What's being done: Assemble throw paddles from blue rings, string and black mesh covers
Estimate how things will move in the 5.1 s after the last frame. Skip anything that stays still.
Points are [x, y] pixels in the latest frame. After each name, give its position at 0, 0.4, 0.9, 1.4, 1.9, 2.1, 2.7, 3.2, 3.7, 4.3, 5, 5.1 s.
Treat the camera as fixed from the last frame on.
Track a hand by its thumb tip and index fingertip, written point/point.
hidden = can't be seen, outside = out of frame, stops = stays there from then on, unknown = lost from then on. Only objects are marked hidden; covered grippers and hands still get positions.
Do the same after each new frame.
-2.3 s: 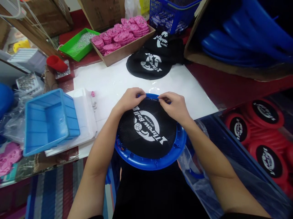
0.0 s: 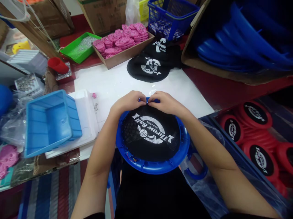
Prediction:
left hand: [145, 103]/[146, 105] [144, 102]/[145, 104] [145, 101]/[145, 104] [144, 101]/[145, 104] [139, 105]/[140, 107] [144, 104]/[146, 105] [147, 104]/[147, 106] [148, 103]/[147, 106] [148, 105]/[148, 106] [148, 102]/[148, 104] stops
right hand: [149, 103]/[148, 105] [148, 103]/[148, 106] [150, 101]/[150, 104] [150, 101]/[150, 104] [161, 107]/[158, 107] [159, 106]/[157, 107] [161, 105]/[162, 107] [161, 105]/[157, 108] [156, 106]/[158, 109] [158, 102]/[157, 106] stops

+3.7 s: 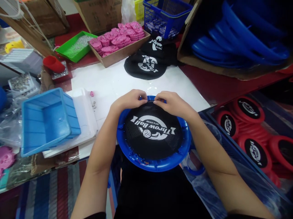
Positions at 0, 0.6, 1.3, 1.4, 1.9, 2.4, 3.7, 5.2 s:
right hand: [154, 102]/[156, 105] [156, 99]/[155, 103] [157, 99]/[156, 103] [157, 99]/[155, 102] [157, 99]/[156, 103] [159, 101]/[160, 102] [161, 105]/[159, 106] [162, 102]/[164, 106]

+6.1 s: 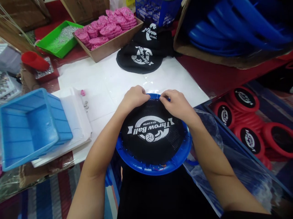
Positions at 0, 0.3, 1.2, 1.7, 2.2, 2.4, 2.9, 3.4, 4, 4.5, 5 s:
left hand: [147, 98]/[144, 101] [147, 97]/[145, 102] [152, 100]/[152, 102] [151, 97]/[152, 100] [145, 97]/[146, 100] [137, 101]/[136, 103] [147, 106]/[152, 101] [149, 112]/[151, 107] [150, 101]/[149, 102] [150, 98]/[149, 100] [150, 97]/[149, 99]
right hand: [161, 98]/[161, 102] [160, 97]/[158, 100] [156, 99]/[154, 101] [155, 97]/[154, 100] [162, 103]/[161, 101] [165, 107]/[160, 102] [159, 106]/[156, 107] [162, 109]/[163, 109] [164, 103]/[165, 105] [166, 100]/[165, 104] [165, 98]/[164, 103]

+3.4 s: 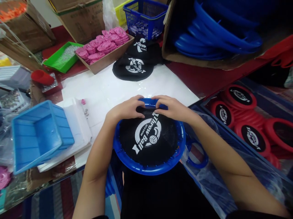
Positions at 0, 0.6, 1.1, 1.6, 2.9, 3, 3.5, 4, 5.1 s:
left hand: [144, 115]/[145, 111] [143, 105]/[143, 106] [143, 103]/[143, 104] [143, 101]/[143, 104] [144, 104]/[143, 106] [143, 105]/[143, 107] [141, 108]/[142, 109] [142, 107]/[142, 109] [139, 110]/[141, 112]
right hand: [155, 112]/[156, 112] [156, 106]/[157, 108] [157, 103]/[157, 107] [156, 102]/[157, 106] [154, 103]/[155, 105] [154, 103]/[155, 106] [153, 103]/[153, 105] [147, 103]/[149, 106] [143, 107]/[142, 110]

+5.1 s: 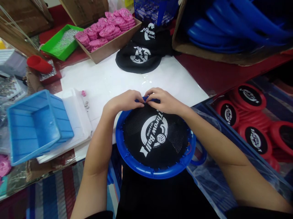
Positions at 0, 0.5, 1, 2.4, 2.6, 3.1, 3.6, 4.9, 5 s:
blue ring with black mesh cover: [155, 137] [148, 124] [147, 119] stops
left hand: [143, 105]/[144, 107] [132, 93]/[135, 96] [140, 93]/[143, 90] [134, 90]/[135, 92] [135, 89]/[136, 92] [136, 89]/[138, 92] [136, 89]/[136, 91] [144, 95]/[148, 94] [145, 93]/[150, 92]
right hand: [148, 102]/[146, 105] [175, 105]/[170, 99] [182, 123]/[178, 116] [140, 85]/[140, 89] [140, 87]/[140, 90] [141, 86]/[140, 89] [141, 86]/[140, 90] [156, 91]/[150, 90] [157, 90]/[154, 92]

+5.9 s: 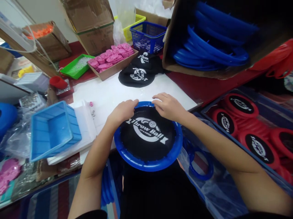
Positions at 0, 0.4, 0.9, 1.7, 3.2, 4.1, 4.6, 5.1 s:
left hand: [132, 109]/[136, 108] [138, 111]/[140, 111] [142, 116]/[141, 114] [134, 108]/[138, 109] [135, 111]/[137, 111] [137, 110]/[138, 112] [138, 105]/[139, 107] [138, 106]/[137, 108]
right hand: [155, 105]/[151, 106] [153, 108]/[151, 108] [152, 112]/[151, 113] [152, 103]/[152, 106] [145, 107]/[146, 109] [146, 107]/[147, 108] [145, 104]/[145, 105] [146, 104]/[144, 105]

